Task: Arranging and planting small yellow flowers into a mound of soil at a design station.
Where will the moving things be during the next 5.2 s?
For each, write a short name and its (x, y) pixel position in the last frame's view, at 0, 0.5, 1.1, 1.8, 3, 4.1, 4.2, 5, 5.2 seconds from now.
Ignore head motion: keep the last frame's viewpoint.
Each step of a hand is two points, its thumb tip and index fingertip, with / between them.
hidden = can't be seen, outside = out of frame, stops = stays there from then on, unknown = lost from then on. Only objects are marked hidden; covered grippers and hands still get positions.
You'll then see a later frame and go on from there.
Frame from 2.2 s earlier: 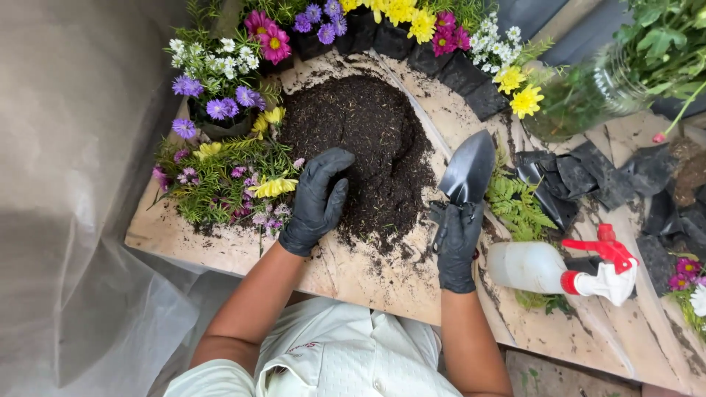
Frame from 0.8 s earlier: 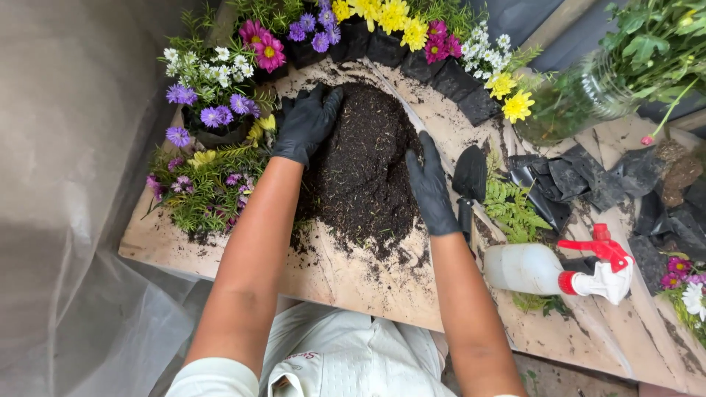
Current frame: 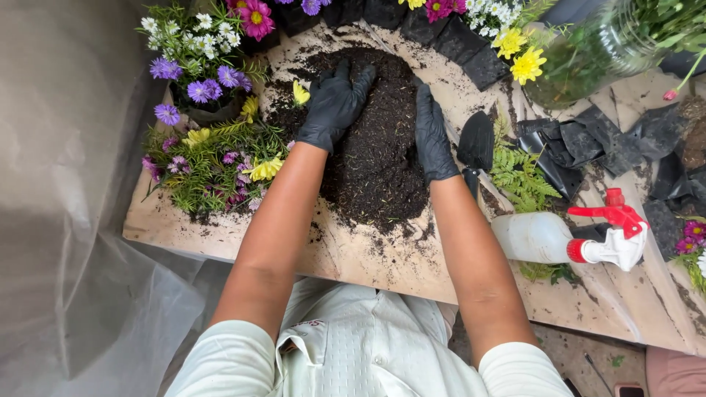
mound of dark soil: (370, 141) (358, 131) stops
small yellow flower: (300, 93) (294, 89) (295, 85) (251, 133) hidden (238, 156) stops
large yellow flower with long petals: (265, 169) (265, 169) (265, 169) (265, 169) hidden (223, 174) (225, 175) (191, 158) (191, 158)
left hand: (371, 68)/(347, 58) (298, 134)/(303, 117) (290, 97)/(290, 83) (238, 149)/(244, 124) (287, 155)/(295, 134) (216, 186)/(236, 169) (231, 189)/(241, 167) (288, 208)/(291, 186) (278, 214)/(286, 194)
right hand: (425, 89)/(423, 76) (398, 218)/(394, 210) (388, 254)/(382, 230) (392, 245)/(381, 235) (388, 256)/(380, 234) (391, 258)/(380, 236) (391, 258)/(381, 236) (394, 248)/(382, 235) (396, 247)/(385, 236)

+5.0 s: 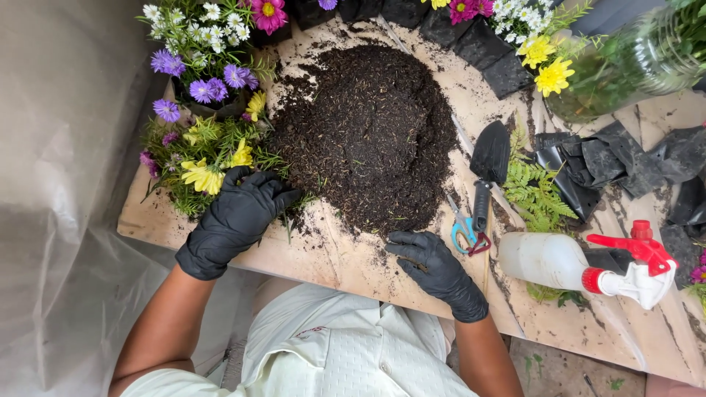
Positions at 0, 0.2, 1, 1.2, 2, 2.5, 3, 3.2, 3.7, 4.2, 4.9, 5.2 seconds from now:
small yellow flower: (240, 154) (240, 154) (240, 154) (241, 155) (229, 146) (219, 150) stops
yellow chrysanthemum with short stem: (256, 105) (256, 105) (256, 105) (256, 105) (256, 105) (256, 105) (256, 105) (256, 105) (256, 105) (279, 124) (262, 171) (239, 173)
left hand: (291, 210)/(296, 188) (280, 216)/(290, 196) (292, 203)/(300, 154) (277, 190)/(279, 133) (251, 182)/(251, 147) (259, 183)/(255, 160) (277, 195)/(268, 169) (280, 179)/(245, 147) (265, 171)/(240, 157) (270, 198)/(263, 154) (251, 194)/(261, 157) (241, 187)/(232, 161)
right hand: (399, 258)/(387, 245) (401, 258)/(390, 245) (397, 273)/(386, 237) (400, 280)/(388, 235) (398, 280)/(386, 236) (324, 224)/(310, 217) (284, 196)/(273, 194) (303, 162)/(280, 148) (279, 147)/(269, 138) (308, 158)/(287, 151) (280, 194)/(265, 178) (303, 177)/(281, 158)

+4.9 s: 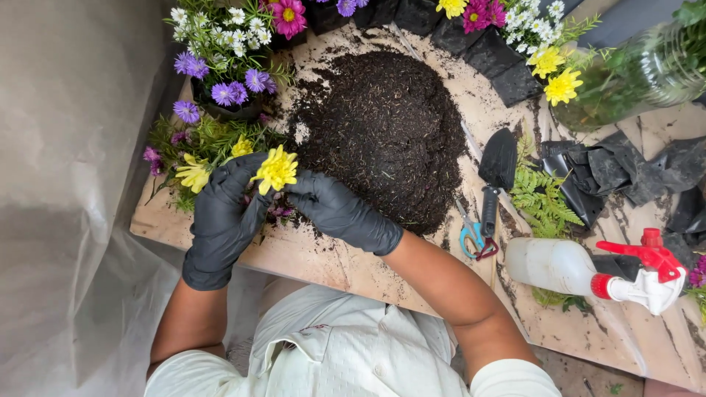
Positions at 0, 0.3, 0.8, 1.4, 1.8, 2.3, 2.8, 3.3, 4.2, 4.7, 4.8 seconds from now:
yellow chrysanthemum with short stem: (276, 170) (253, 171) (278, 200) (283, 188) (284, 174) (261, 151) (262, 153) (282, 162) (278, 166) (275, 171) (268, 171)
left hand: (261, 193)/(270, 157) (249, 186)/(241, 160) (276, 210)/(272, 183) (285, 202)/(272, 168) (278, 193)/(270, 168) (239, 161)/(248, 146) (242, 156)/(260, 180) (274, 173)/(273, 145) (271, 181)/(269, 142) (267, 186)/(265, 149) (258, 185)/(259, 152)
right hand: (287, 194)/(274, 177) (310, 177)/(288, 158) (272, 158)/(259, 146) (298, 163)/(279, 152) (297, 161)/(282, 150) (277, 184)/(267, 174) (295, 196)/(285, 169) (357, 184)/(344, 180) (312, 274)/(300, 248) (280, 231)/(278, 188) (286, 236)/(281, 195)

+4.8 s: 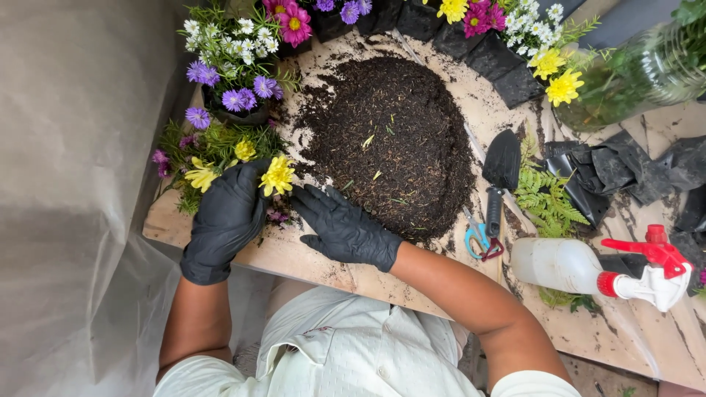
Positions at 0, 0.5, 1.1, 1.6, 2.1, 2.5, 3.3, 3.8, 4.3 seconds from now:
yellow chrysanthemum with short stem: (277, 175) (252, 163) (255, 160) (262, 160) (274, 162) (280, 169) (300, 188) (265, 176) (269, 174)
left hand: (267, 189)/(268, 157) (239, 174)/(240, 145) (240, 166)/(237, 139) (244, 166)/(245, 141) (262, 171)/(259, 147) (263, 170)/(268, 149) (375, 256)/(383, 209) (331, 216)/(321, 165) (367, 129)/(348, 86)
right hand: (294, 238)/(289, 199) (280, 177)/(275, 139) (351, 97)/(347, 79) (306, 133)/(283, 102) (358, 124)/(350, 121) (429, 132)/(420, 122) (450, 242)/(465, 211) (467, 256)/(472, 228) (379, 249)/(394, 205)

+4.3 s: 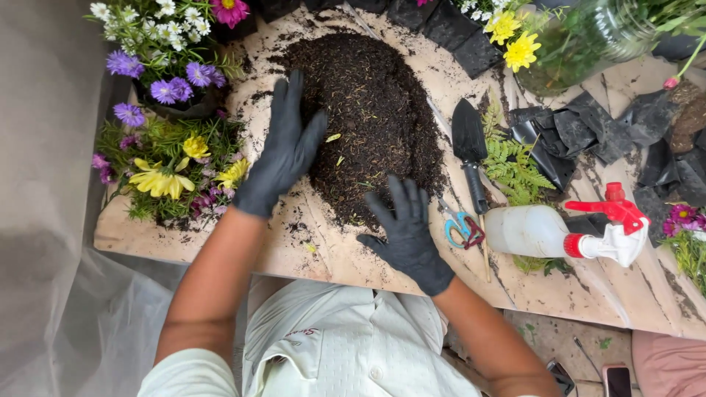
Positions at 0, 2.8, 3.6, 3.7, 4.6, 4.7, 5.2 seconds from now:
mound of dark soil: (359, 127) (367, 134) (368, 137) (367, 134) (363, 132) (363, 132) (365, 141)
left hand: (325, 116)/(301, 72) (362, 23)/(355, 25) (384, 22)/(378, 30) (382, 24)/(382, 29) (334, 52)/(318, 35) (341, 47)/(326, 28) (371, 35)/(361, 18)
right hand: (357, 237)/(367, 191) (417, 85)/(421, 59) (392, 40)/(392, 32) (393, 36)/(389, 28) (428, 82)/(438, 71) (420, 72)/(429, 61) (386, 37)/(394, 27)

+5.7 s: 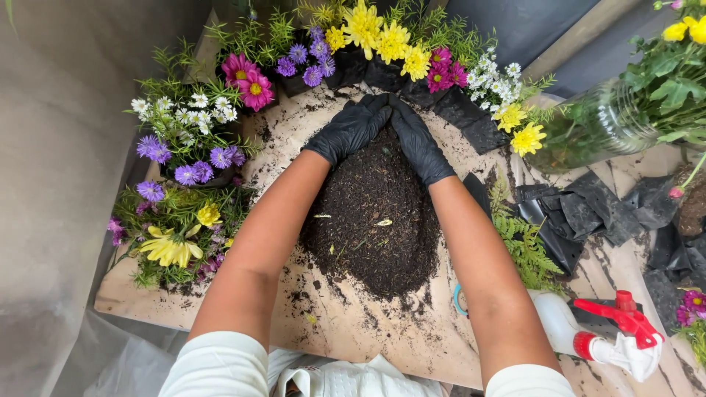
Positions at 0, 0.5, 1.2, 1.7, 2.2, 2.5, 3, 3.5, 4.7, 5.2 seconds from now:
left hand: (389, 110)/(384, 93) (387, 112)/(385, 95) (389, 138)/(391, 111) (325, 159)/(319, 134) (307, 175)/(308, 151) (304, 171)/(317, 158) (322, 183)/(322, 159) (323, 173)/(320, 147) (331, 176)/(335, 159) (332, 182)/(332, 155)
right hand: (385, 105)/(388, 91) (386, 116)/(392, 105) (392, 142)/(383, 129) (345, 277)/(332, 257) (307, 303)/(292, 290) (315, 236)/(305, 230) (341, 221)/(336, 208) (350, 299)/(338, 282) (356, 215)/(350, 206) (428, 286)/(457, 262)

